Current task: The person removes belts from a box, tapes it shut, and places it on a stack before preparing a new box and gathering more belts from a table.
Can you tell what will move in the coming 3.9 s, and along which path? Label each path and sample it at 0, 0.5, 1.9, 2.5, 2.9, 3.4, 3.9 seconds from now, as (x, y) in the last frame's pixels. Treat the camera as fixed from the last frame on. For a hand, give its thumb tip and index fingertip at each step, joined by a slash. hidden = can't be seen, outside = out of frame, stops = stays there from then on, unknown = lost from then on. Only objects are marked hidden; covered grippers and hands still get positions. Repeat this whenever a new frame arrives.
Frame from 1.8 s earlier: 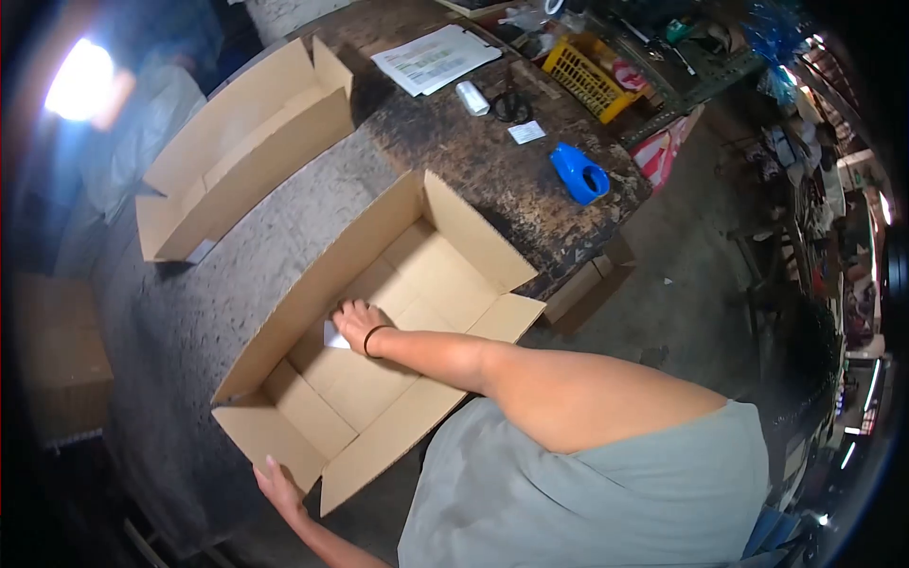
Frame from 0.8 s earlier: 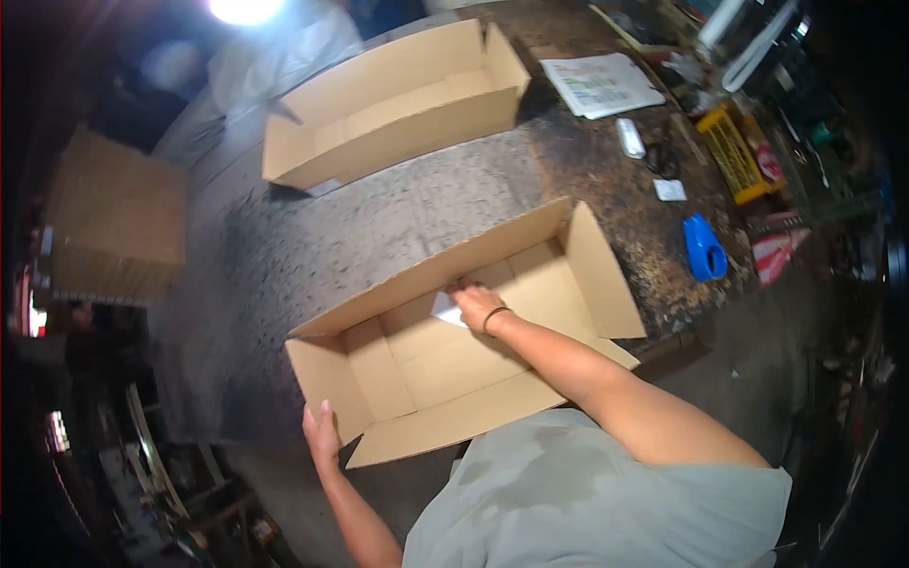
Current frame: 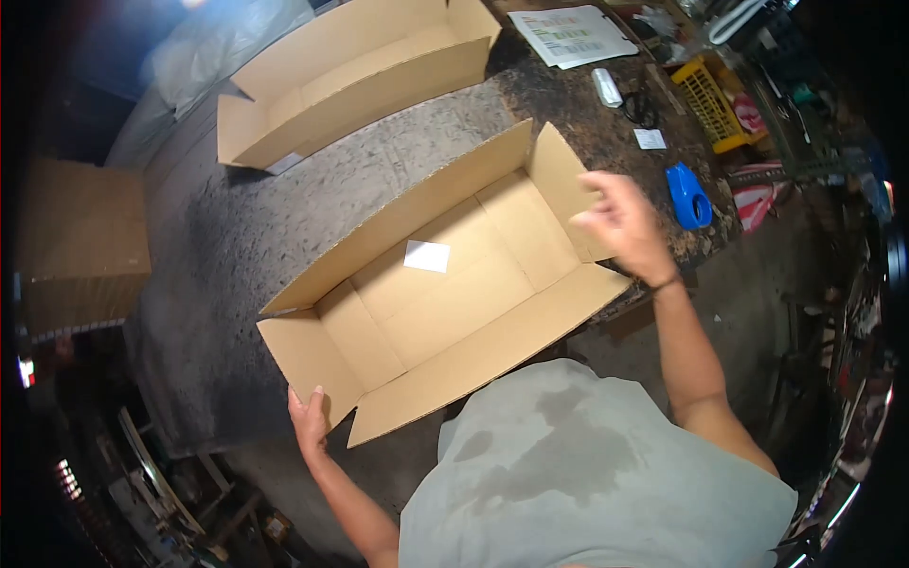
long open cardboard box: (443, 291) (516, 295) (711, 311) (705, 305) stops
long open cardboard box: (355, 82) (355, 82) (355, 82) (355, 82) (339, 92) (407, 235) (413, 242)
small white paper label: (426, 256) (480, 252) (681, 309) stops
left hand: (315, 387)/(307, 373) (297, 367)/(289, 337) (523, 463)/(496, 459) (347, 233)/(318, 202) (311, 151)/(310, 142) (247, 346)/(217, 348) (267, 373)/(270, 368)
right hand: (583, 219)/(584, 184) (526, 393)/(512, 387) (680, 332)/(672, 335) (663, 400)/(670, 398) (660, 361)/(667, 347) (562, 180)/(563, 145) (590, 186)/(586, 185)

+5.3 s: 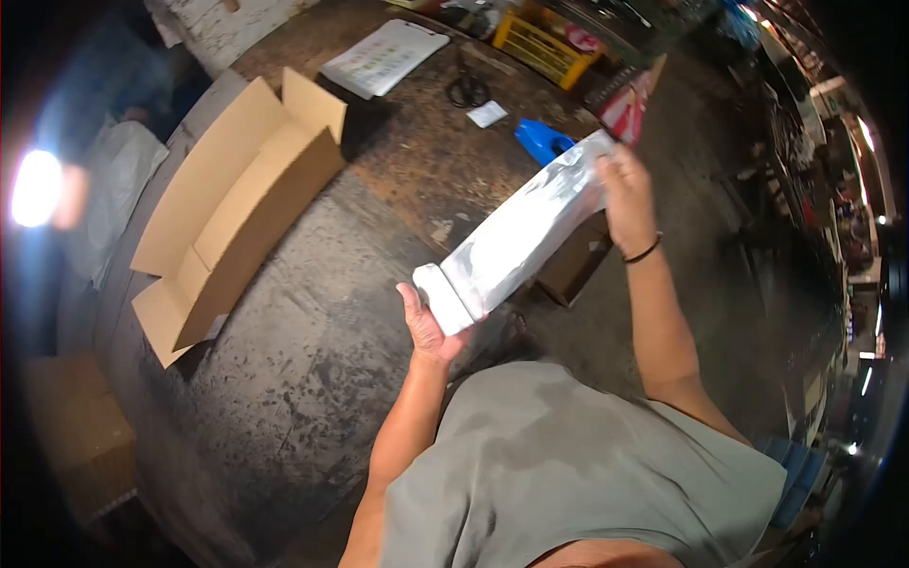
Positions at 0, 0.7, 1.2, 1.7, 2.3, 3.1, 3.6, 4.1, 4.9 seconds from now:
white roll of plastic bags: (442, 300) (568, 234) (417, 110) (420, 85) stops
clear plastic bag: (528, 227) (704, 233) (757, 260) (696, 226) (700, 213) (699, 342) (602, 505) (528, 544) outside
left hand: (392, 287)/(454, 261) (609, 248)/(598, 228) (429, 97)/(424, 97) (555, 126)/(555, 131) (688, 193)/(688, 196) (691, 354)/(677, 329) (571, 513)/(574, 508) outside outside
right hand: (600, 161)/(590, 153) (783, 198)/(777, 191) (828, 286)/(833, 290) (701, 220)/(697, 219) (723, 211)/(718, 216) (735, 298)/(732, 292) (630, 493)/(645, 474) (604, 422)/(598, 411) outside

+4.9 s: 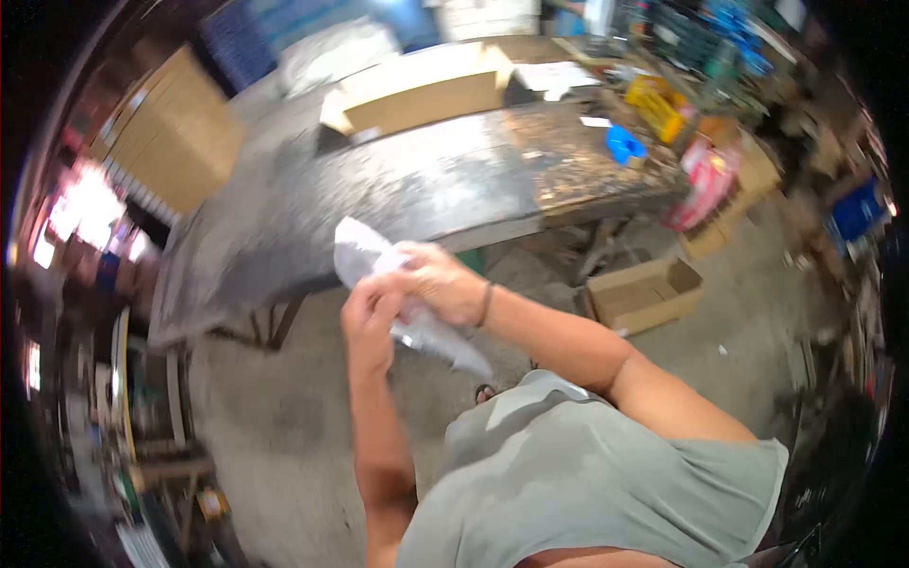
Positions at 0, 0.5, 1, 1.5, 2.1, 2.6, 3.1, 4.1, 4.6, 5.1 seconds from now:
clear plastic bag: (405, 298) (450, 281) (425, 273) (369, 297) (379, 283) (543, 27) (536, 74) hidden hidden hidden
left hand: (396, 289)/(395, 287) (381, 282)/(364, 284) (368, 244)/(361, 240) (267, 323)/(268, 316) (484, 283)/(497, 261) (481, 226)/(469, 223) (541, 353)/(536, 366) (492, 505)/(493, 507) (452, 567)/(461, 564) outside
right hand: (384, 275)/(382, 273) (501, 215)/(509, 210) (419, 222)/(396, 200) (412, 195)/(395, 189) (456, 316)/(414, 295) (570, 37)/(573, 36) (537, 101)/(525, 91) (369, 395)/(362, 395) (261, 485)/(259, 483) (229, 567)/(226, 561)

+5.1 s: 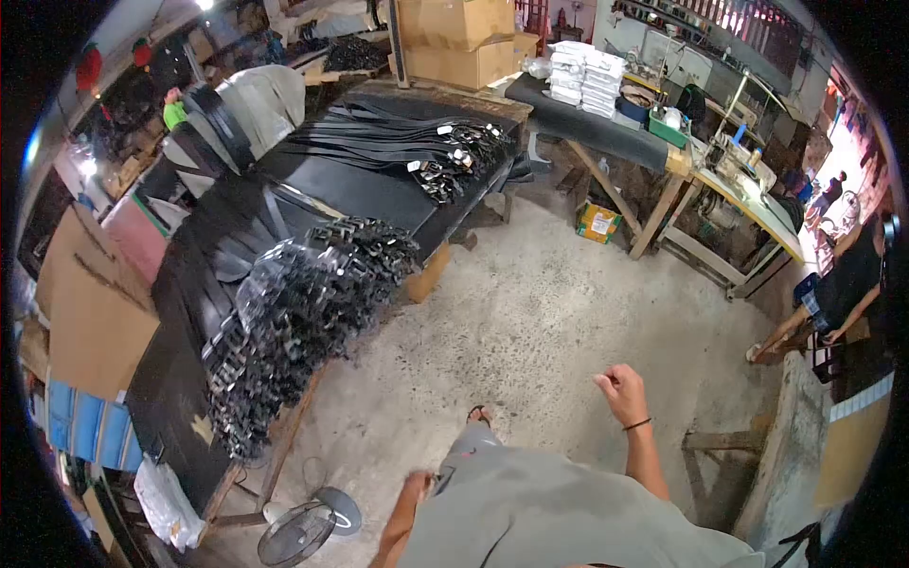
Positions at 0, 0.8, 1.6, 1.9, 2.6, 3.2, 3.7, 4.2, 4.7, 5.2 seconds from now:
bundle of black belts with buckles: (391, 131) (391, 131) (406, 130) (387, 156) (418, 132) (312, 141) (352, 157) (351, 162) stops
left hand: (433, 475)/(428, 479) (433, 204)/(433, 208) (409, 129)/(419, 138) (408, 120)/(418, 119) (451, 105)/(463, 114) (356, 96)/(358, 96) (411, 115)/(411, 118) (405, 120)/(405, 123) (417, 123)/(418, 125) (417, 123)/(418, 126)
right hand: (600, 379)/(608, 379) (495, 124)/(494, 126) (448, 113)/(451, 114) (450, 105)/(452, 105) (471, 106)/(469, 105) (463, 127)/(467, 126) (460, 130)/(467, 128) (466, 132)/(468, 127) stops

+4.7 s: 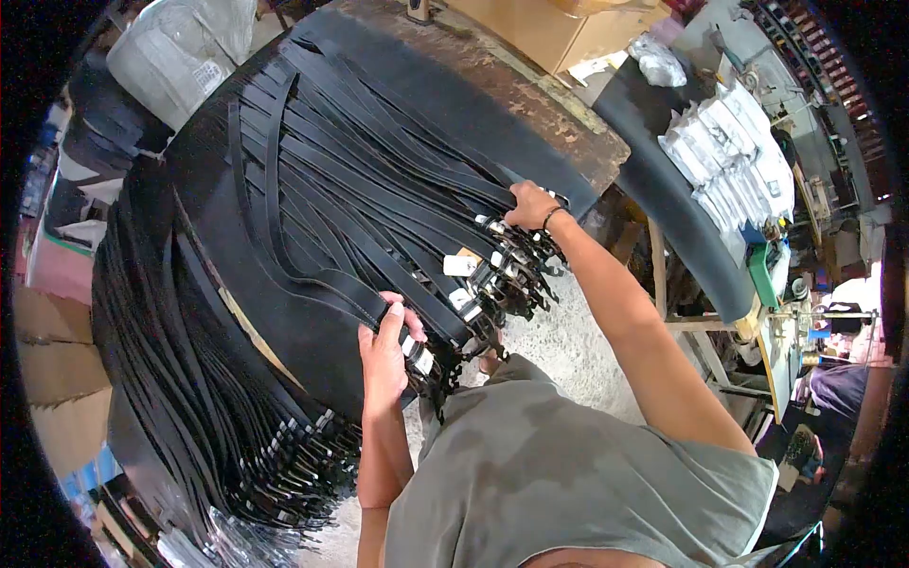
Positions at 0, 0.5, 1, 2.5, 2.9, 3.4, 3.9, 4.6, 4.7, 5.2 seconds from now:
bundle of black belts with buckles: (277, 263) (270, 281) (263, 295) outside (781, 480) outside outside outside outside outside
left hand: (396, 306)/(399, 299) (396, 308)/(399, 303) (392, 307)/(397, 303) (484, 215)/(471, 197) (463, 189)/(459, 190) outside outside outside outside outside
right hand: (509, 220)/(513, 198) (513, 208)/(514, 172) (508, 190)/(505, 167) unknown

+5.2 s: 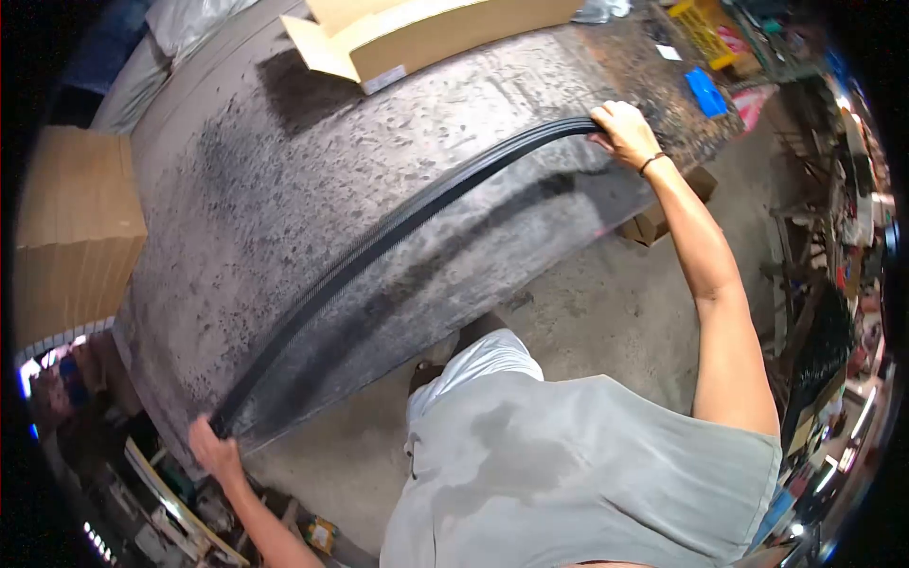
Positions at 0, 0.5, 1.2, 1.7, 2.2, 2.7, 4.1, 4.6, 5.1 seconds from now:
bundle of black belts with buckles: (391, 230) (369, 164) (296, 298) hidden hidden hidden hidden hidden hidden
left hand: (217, 434)/(201, 416) (274, 316)/(259, 323) (457, 495)/(462, 498) (452, 524)/(457, 516) (475, 555)/(482, 550) outside outside outside outside
right hand: (593, 136)/(595, 118) (574, 126)/(578, 109) (330, 390)/(308, 364) (364, 500)/(355, 491) outside/(356, 566) outside outside outside outside

